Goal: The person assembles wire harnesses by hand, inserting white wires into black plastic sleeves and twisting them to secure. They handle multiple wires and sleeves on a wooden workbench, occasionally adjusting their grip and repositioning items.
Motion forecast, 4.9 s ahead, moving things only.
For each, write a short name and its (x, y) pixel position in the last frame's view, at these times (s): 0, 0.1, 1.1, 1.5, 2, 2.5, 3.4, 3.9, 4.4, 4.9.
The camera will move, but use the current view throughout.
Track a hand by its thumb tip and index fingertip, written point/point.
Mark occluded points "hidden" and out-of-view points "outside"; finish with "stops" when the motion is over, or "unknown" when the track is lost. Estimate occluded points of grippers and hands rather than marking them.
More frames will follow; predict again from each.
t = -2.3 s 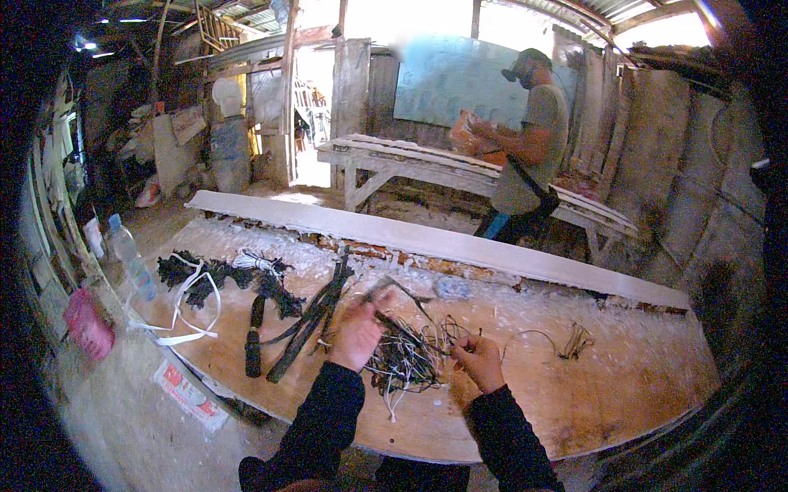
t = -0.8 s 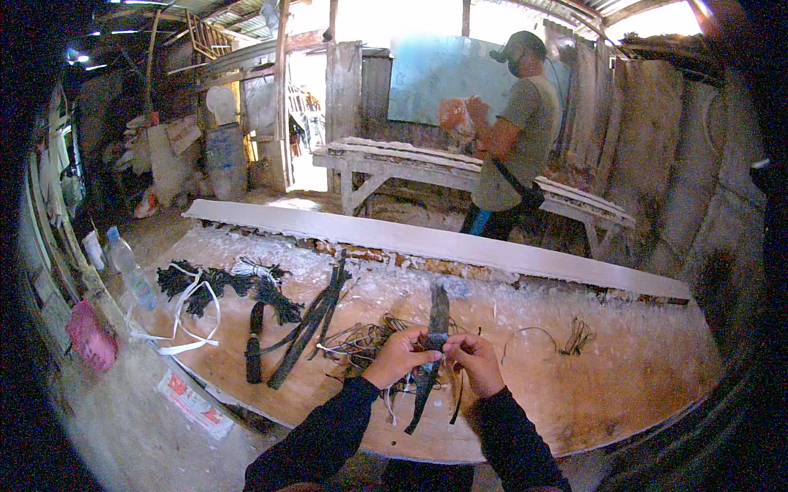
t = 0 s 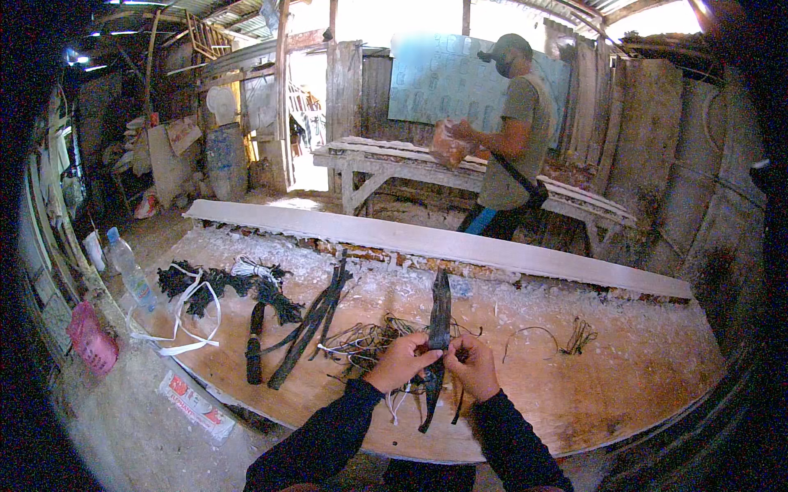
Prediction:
black plastic sleeve: (438, 342) (438, 342) (440, 347) (438, 345) (436, 343) (419, 320) (380, 309) (435, 339) (440, 339) (425, 332)
left hand: (441, 354)/(443, 348) (440, 354)/(443, 348) (443, 355)/(442, 355) (439, 355)/(443, 352) (432, 348)/(435, 351) (377, 313)/(394, 303) (376, 310)/(376, 311) (433, 353)/(428, 350) (438, 359)/(434, 357) (399, 331)/(408, 320)

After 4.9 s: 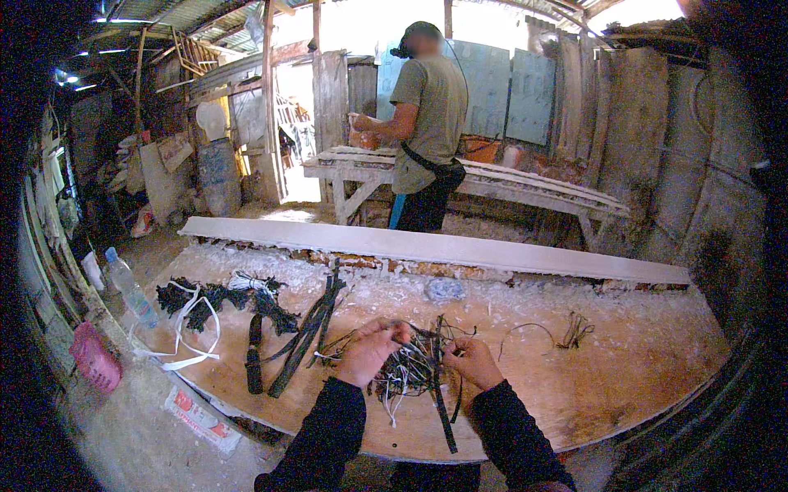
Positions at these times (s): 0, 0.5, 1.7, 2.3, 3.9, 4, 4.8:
black plastic sleeve: (419, 335) (371, 337) (445, 332) (436, 335) (458, 323) (458, 320) (445, 275)
left hand: (392, 335)/(401, 324) (286, 309)/(290, 303) (412, 354)/(410, 357) (404, 343)/(404, 348) (399, 342)/(406, 347) (400, 343)/(406, 349) (414, 341)/(411, 342)
right hand: (444, 357)/(447, 357) (457, 364)/(463, 364) (486, 316)/(484, 308) (475, 322)/(470, 326) (521, 308)/(515, 304) (523, 307)/(516, 304) (475, 327)/(474, 327)

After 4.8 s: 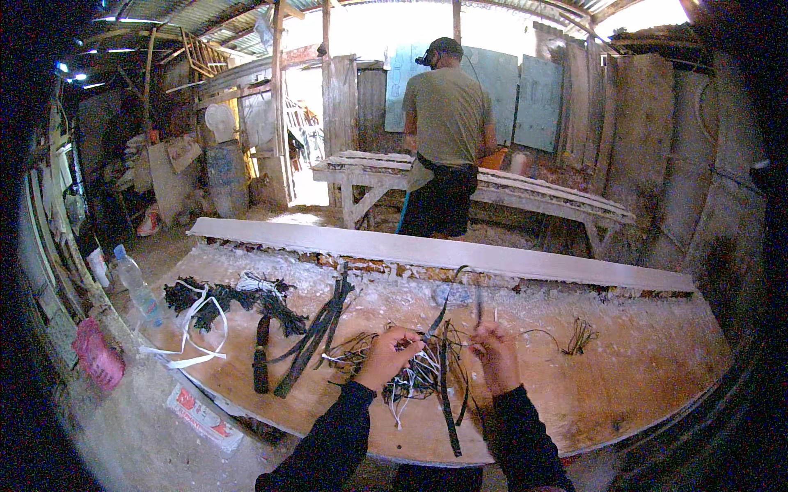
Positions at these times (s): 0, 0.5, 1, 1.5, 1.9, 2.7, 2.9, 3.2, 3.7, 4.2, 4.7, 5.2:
black plastic sleeve: (453, 280) (424, 297) (424, 322) (426, 325) (425, 333) (421, 331) (420, 330) (419, 330) (419, 326) (430, 328) (436, 338) (434, 355)
left hand: (421, 345)/(418, 346) (438, 351)/(433, 354) (434, 353)/(430, 356) (434, 350)/(431, 359) (430, 346)/(427, 356) (434, 351)/(433, 355) (434, 352)/(435, 354) (431, 350)/(432, 351) (431, 356)/(431, 352) (436, 356)/(429, 356) (431, 353)/(425, 350) (431, 358)/(427, 347)
right hand: (481, 331)/(481, 332) (447, 351)/(446, 350) (443, 356)/(443, 351) (439, 361)/(442, 355) (438, 360)/(439, 356) (445, 354)/(445, 351) (447, 350)/(445, 347) (444, 354)/(441, 353) (442, 356)/(439, 364) (446, 355)/(442, 360) (440, 358)/(444, 359) (443, 371)/(442, 365)

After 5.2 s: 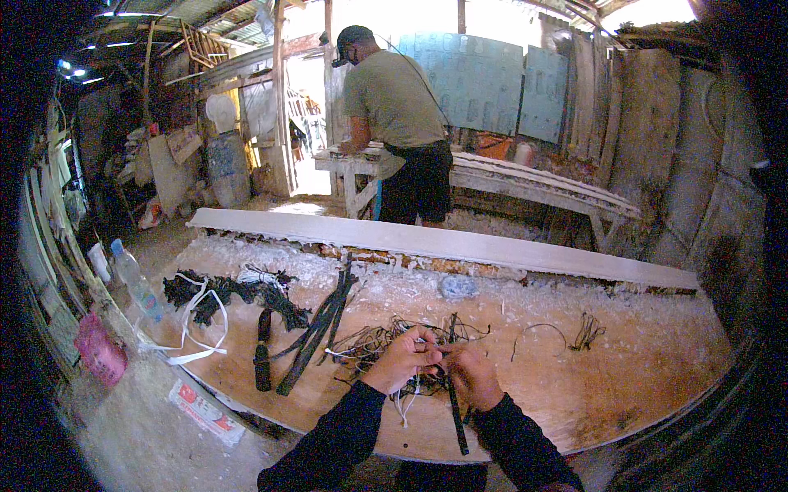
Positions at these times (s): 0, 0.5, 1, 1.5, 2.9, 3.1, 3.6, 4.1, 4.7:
black plastic sleeve: (441, 351) (471, 337) (452, 346) (467, 339) (456, 342) (464, 337) (458, 340) (450, 344) (448, 350)
right hand: (450, 367)/(449, 361) (450, 365)/(449, 355) (452, 350)/(453, 352) (449, 359)/(452, 354) (457, 348)/(456, 351) (454, 352)/(455, 347) (454, 355)/(455, 349) (449, 357)/(451, 353) (457, 351)/(452, 350)

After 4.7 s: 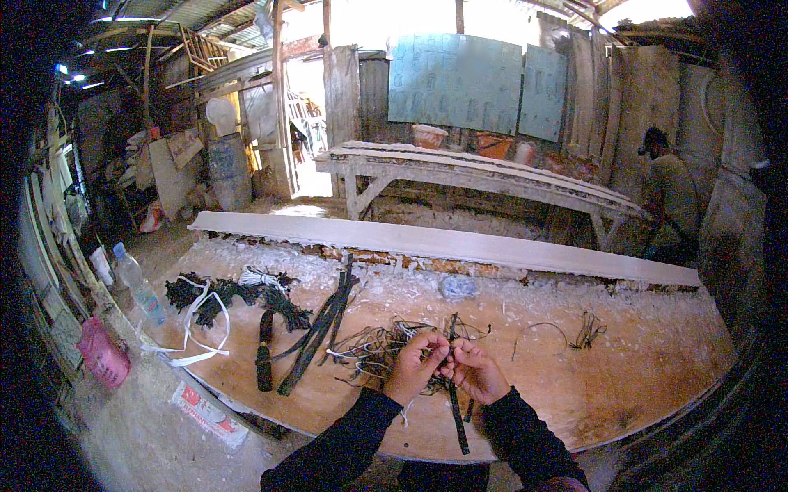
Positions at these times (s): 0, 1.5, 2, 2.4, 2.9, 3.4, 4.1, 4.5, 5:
black plastic sleeve: (448, 349) (447, 350) (446, 343) (440, 352) (444, 356) (441, 354) (470, 343) (447, 337) (451, 343)
left hand: (448, 348)/(445, 345) (450, 350)/(451, 345) (437, 343)/(436, 345) (432, 340)/(432, 341) (440, 348)/(443, 348) (437, 345)/(439, 345) (449, 359)/(449, 333) (426, 340)/(427, 331) (442, 353)/(429, 321)
right hand: (457, 351)/(453, 350) (454, 350)/(450, 347) (445, 353)/(458, 347) (444, 358)/(457, 357) (442, 358)/(449, 348) (444, 362)/(449, 363) (474, 335)/(476, 334) (474, 343)/(470, 338) (463, 349)/(470, 334)

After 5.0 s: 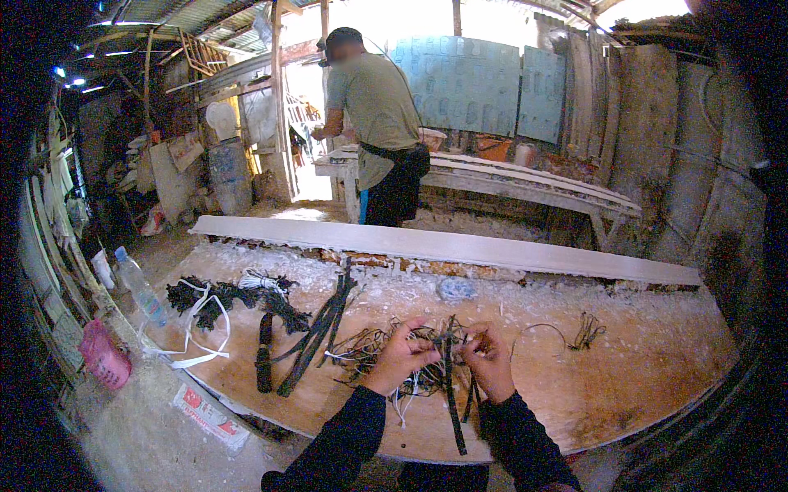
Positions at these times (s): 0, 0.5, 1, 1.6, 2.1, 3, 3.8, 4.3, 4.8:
black plastic sleeve: (448, 344) (452, 341) (411, 355) (468, 356) (411, 354) (468, 357) (407, 358) (412, 363) (455, 349)
left hand: (439, 355)/(427, 323) (429, 347)/(418, 339) (402, 330)/(406, 327) (454, 383)/(445, 383) (400, 327)/(394, 325) (462, 385)/(453, 380) (400, 330)/(392, 330) (406, 337)/(402, 338) (444, 362)/(437, 364)
right hand: (460, 350)/(467, 335) (475, 338)/(476, 329) (427, 394)/(421, 382) (482, 332)/(482, 325) (431, 383)/(429, 381) (479, 333)/(481, 330) (423, 389)/(418, 381) (420, 395)/(422, 385) (467, 343)/(473, 344)

